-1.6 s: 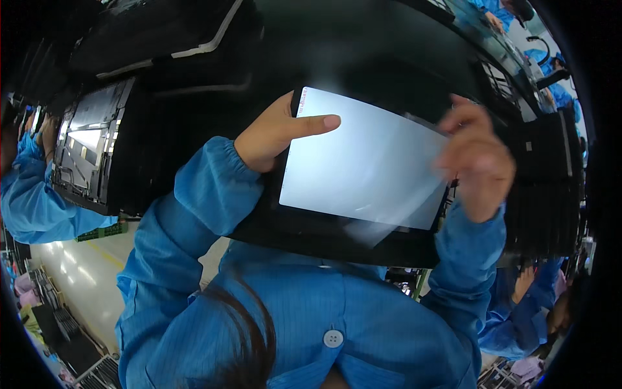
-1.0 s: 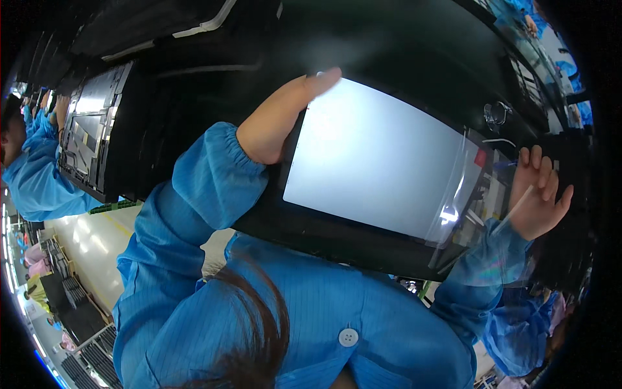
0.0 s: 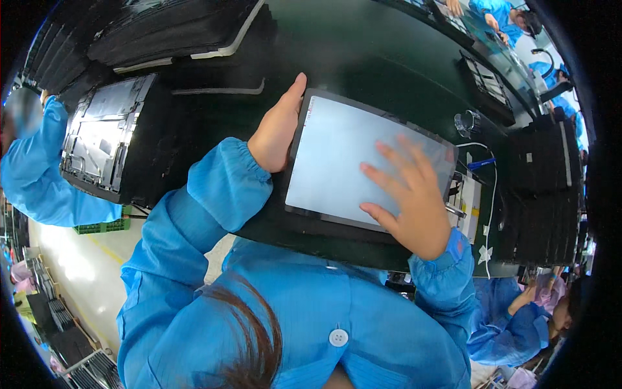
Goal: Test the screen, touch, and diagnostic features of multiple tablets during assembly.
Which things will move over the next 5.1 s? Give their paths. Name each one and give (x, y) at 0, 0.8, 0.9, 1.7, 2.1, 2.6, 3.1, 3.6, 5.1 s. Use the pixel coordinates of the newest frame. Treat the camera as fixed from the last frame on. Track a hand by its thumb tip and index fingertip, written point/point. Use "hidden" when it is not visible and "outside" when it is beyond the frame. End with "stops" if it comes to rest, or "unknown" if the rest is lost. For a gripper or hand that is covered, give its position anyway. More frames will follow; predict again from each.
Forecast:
black tablet: (369, 163) (365, 157) (364, 156) (362, 155) (362, 155) (361, 156) (347, 161) (330, 160) (352, 167)
black USB cable: hidden hidden hidden hidden hidden (448, 171) (449, 156) (438, 189) (457, 190)
left hand: (300, 76)/(338, 101) (288, 72)/(319, 90) (288, 72)/(318, 90) (291, 70)/(321, 87) (289, 72)/(312, 89) (284, 72)/(315, 93) (265, 75)/(305, 95) (247, 71)/(281, 89) (277, 78)/(298, 111)
right hand: (374, 206)/(372, 171) (430, 228)/(436, 228) (429, 229)/(436, 231) (407, 237)/(412, 235) (377, 240)/(386, 235) (459, 165)/(463, 155) (448, 161)/(446, 147) (441, 192)/(455, 188) (500, 199)/(502, 190)

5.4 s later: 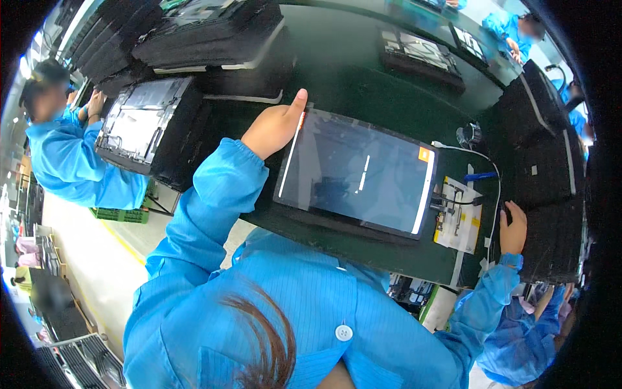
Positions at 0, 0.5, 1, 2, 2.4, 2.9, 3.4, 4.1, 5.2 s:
black tablet: (357, 173) (359, 168) (357, 171) (341, 169) (346, 168) (359, 171) (360, 171) (363, 168) (359, 164)
black USB cable: (462, 202) (447, 196) (431, 205) (411, 200) (415, 199) (455, 214) (455, 214) (446, 197) (456, 196)
black computer mouse: (507, 214) (508, 218) (508, 224) (508, 224) (508, 224) (504, 222) stops
left hand: (301, 87)/(297, 125) (299, 86)/(309, 115) (291, 95)/(321, 105) (277, 91)/(302, 97) (283, 92)/(310, 96) (290, 94)/(320, 102) (290, 94)/(318, 102) (290, 95)/(316, 103) (297, 95)/(315, 107)
right hand: (505, 213)/(509, 204) (448, 202)/(449, 190) (425, 206)/(432, 195) (433, 201)/(429, 201) (431, 201)/(428, 200) (506, 221)/(510, 211) (430, 246)/(432, 227) (434, 200)/(441, 192) (402, 227)/(402, 223)

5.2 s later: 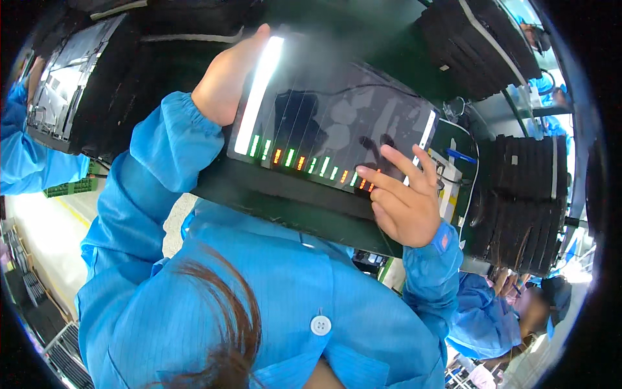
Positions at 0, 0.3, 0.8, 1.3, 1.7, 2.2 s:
black tablet: (333, 122) (338, 121) (324, 125) (305, 123) (304, 124) (321, 127)
white charging cable: (472, 141) (445, 123) (463, 146) stops
left hand: (263, 32)/(284, 49) (264, 30)/(301, 43) (247, 34)/(286, 46) (231, 30)/(264, 38) (230, 29)/(263, 37) (246, 27)/(283, 39)
right hand: (382, 203)/(383, 199) (451, 125)/(451, 114) (442, 150)/(442, 136) (420, 173)/(420, 162) (419, 175)/(419, 164) (419, 175)/(416, 167)

